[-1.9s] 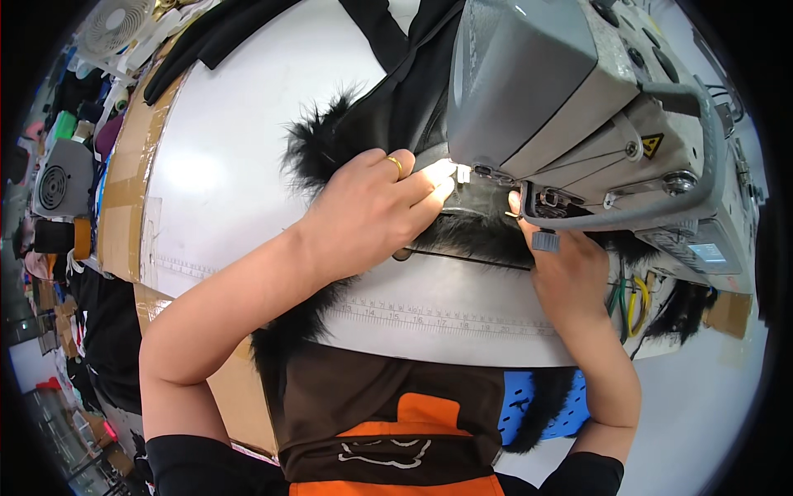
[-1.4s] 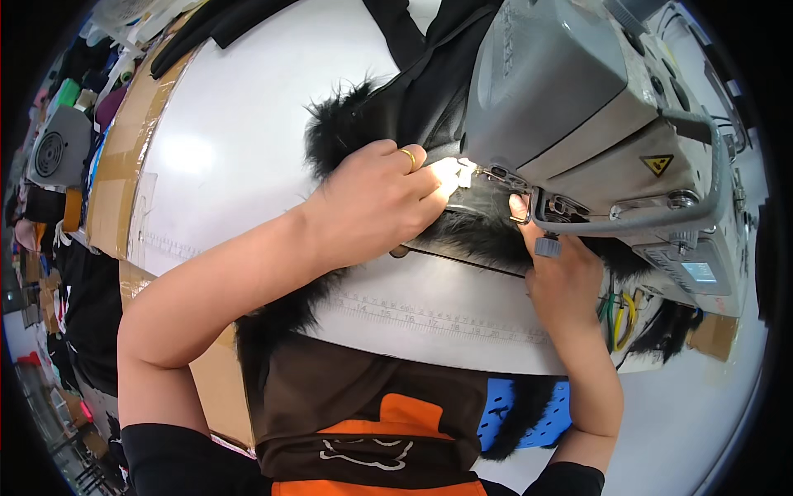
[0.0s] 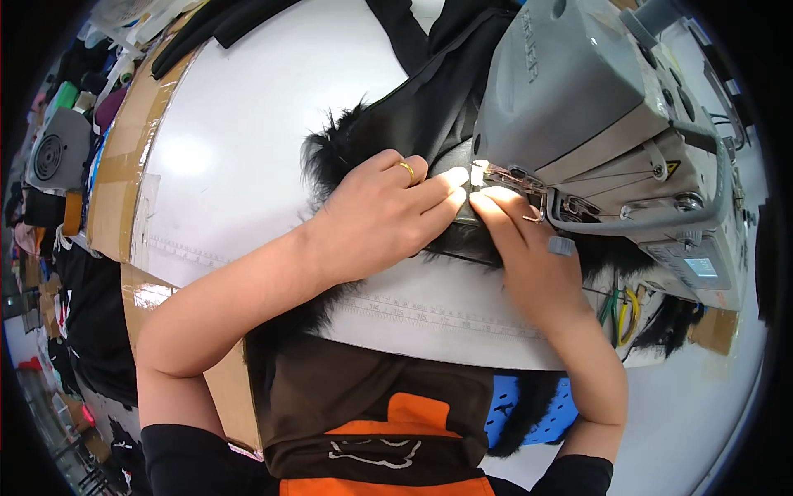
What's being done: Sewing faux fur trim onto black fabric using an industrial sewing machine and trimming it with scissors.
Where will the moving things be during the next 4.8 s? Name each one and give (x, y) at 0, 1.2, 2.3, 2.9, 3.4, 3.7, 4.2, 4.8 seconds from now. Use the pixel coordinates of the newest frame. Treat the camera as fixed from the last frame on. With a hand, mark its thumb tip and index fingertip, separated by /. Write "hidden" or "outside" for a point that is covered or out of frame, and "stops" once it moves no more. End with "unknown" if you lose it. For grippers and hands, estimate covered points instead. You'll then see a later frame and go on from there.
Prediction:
black fabric garment: (428, 112) (418, 99) (416, 93) (409, 111) (410, 118) (413, 117) (415, 112) (419, 108)
black faux fur strip: (297, 320) (298, 304) (297, 301) (292, 302) (292, 311) (291, 311) (298, 299) (304, 301)
left hand: (420, 220)/(440, 200) (408, 194)/(423, 179) (378, 195)/(420, 168) (387, 216)/(422, 195) (396, 218)/(418, 199) (394, 216)/(429, 195) (404, 206)/(439, 189) (412, 208)/(435, 193)
right hand: (509, 244)/(483, 203) (520, 246)/(492, 214) (510, 251)/(500, 232) (519, 250)/(485, 219) (516, 249)/(492, 212) (517, 252)/(491, 211) (536, 250)/(499, 208) (537, 254)/(512, 218)

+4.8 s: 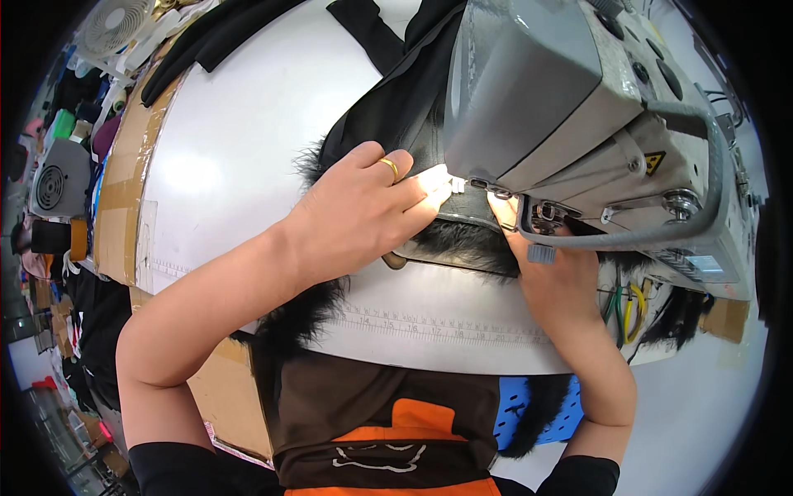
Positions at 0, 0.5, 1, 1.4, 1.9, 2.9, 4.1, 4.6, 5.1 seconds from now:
black fabric garment: (403, 114) (406, 112) (409, 119) (410, 115) (405, 112) (415, 121) (426, 119) (426, 131) (423, 133)
black faux fur strip: (301, 315) (303, 312) (300, 321) (298, 317) (287, 318) (294, 321) (297, 323) (285, 346) (286, 323)
left hand: (401, 217)/(424, 201) (401, 214)/(421, 199) (403, 224)/(433, 204) (395, 209)/(422, 187) (385, 216)/(416, 192) (395, 236)/(427, 200) (405, 224)/(421, 203) (407, 232)/(437, 209) (383, 212)/(400, 191)
right hand: (536, 255)/(507, 219) (526, 254)/(527, 246) (535, 261)/(499, 227) (510, 247)/(482, 211) (534, 257)/(496, 218) (548, 256)/(524, 220) (550, 274)/(537, 234) (542, 276)/(524, 227) (512, 242)/(483, 208)

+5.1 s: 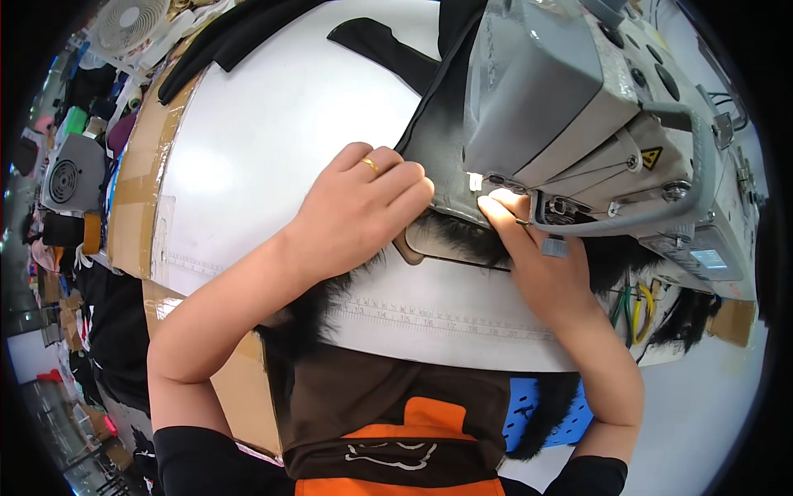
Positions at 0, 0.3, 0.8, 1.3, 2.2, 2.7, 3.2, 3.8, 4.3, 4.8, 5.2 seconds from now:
black fabric garment: (440, 134) (437, 135) (445, 140) (448, 134) (457, 131) (453, 142) (463, 202) (474, 206) (477, 209) stops
black faux fur strip: (304, 316) (305, 313) (310, 309) (309, 314) (306, 316) (306, 305) (305, 295) (306, 289) stops
left hand: (402, 210)/(418, 189) (408, 221)/(427, 201) (418, 217)/(446, 197) (418, 220)/(430, 204) (424, 213)/(450, 190) (410, 205)/(434, 188) (410, 218)/(434, 196) (419, 210)/(444, 194) (420, 211)/(445, 194) (431, 203)/(447, 193) (427, 208)/(448, 194)
right hand: (524, 241)/(497, 207) (527, 248)/(494, 211) (548, 256)/(518, 225) (546, 259)/(533, 235) (552, 251)/(517, 222) (514, 238)/(487, 204) (530, 245)/(499, 214) (539, 255)/(513, 223) (540, 257)/(520, 222) (542, 264)/(527, 227) (538, 263)/(525, 228)

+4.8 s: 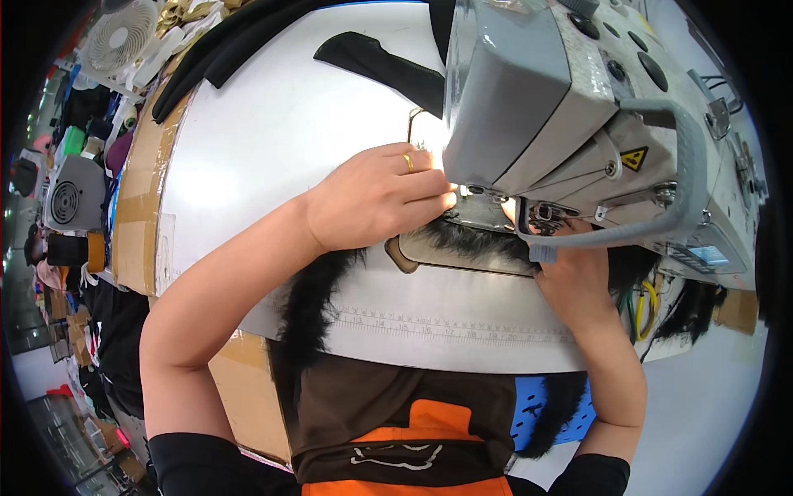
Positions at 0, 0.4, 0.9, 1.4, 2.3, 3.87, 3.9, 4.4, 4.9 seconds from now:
right hand: (542, 264)/(524, 228) (538, 264)/(522, 229) (536, 243)/(522, 224) (540, 245)/(525, 223) (543, 250)/(524, 219) (542, 261)/(522, 219) (542, 260)/(522, 219) (542, 256)/(522, 216) (546, 253)/(528, 221)

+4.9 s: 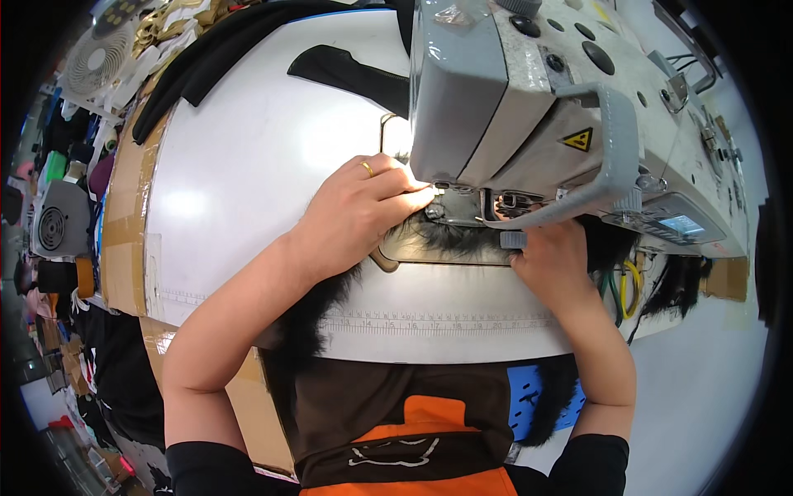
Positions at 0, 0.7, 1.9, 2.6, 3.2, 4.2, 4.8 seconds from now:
black fabric garment: (458, 206) (445, 216) (422, 79) stops
black faux fur strip: (307, 316) (298, 314) (318, 311) (312, 310) (309, 310) (280, 270) (509, 365)
green and yellow scissors: (622, 286) (622, 286) (577, 369) (440, 285) (438, 279) (472, 366) (598, 286)
left hand: (395, 213)/(429, 197) (370, 213)/(395, 204) (400, 194)/(391, 190) (389, 189)/(388, 184) (385, 186)/(382, 183) (267, 133)/(268, 130) (527, 344)/(534, 333)
right hand: (524, 243)/(503, 213) (489, 230)/(472, 203) (562, 378)/(590, 347) (436, 282)/(424, 267) (436, 276)/(418, 272) (467, 381)/(466, 348) (602, 303)/(617, 272)

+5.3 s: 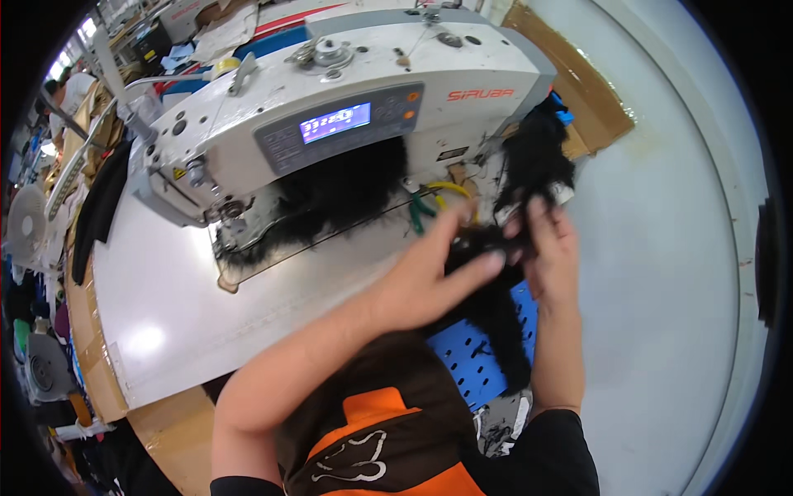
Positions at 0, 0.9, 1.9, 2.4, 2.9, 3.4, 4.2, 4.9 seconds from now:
black fabric garment: (328, 186) (274, 224) (255, 172) (253, 181) (254, 181) (253, 182) (259, 195) (290, 246)
black faux fur strip: (493, 304) (407, 327) stops
left hand: (494, 270)/(478, 218) (218, 265)/(226, 243) (237, 247)/(241, 239) (237, 250)/(241, 244) (237, 246)/(239, 240) (234, 247)/(234, 235) (233, 255)/(237, 243) (236, 256)/(236, 243)
right hand: (534, 200)/(518, 194) (365, 279)/(350, 267) (245, 259)/(263, 252) (248, 260)/(262, 252) (250, 255)/(265, 248) (254, 251)/(265, 246) (293, 245)/(269, 219) (309, 263)/(278, 234)

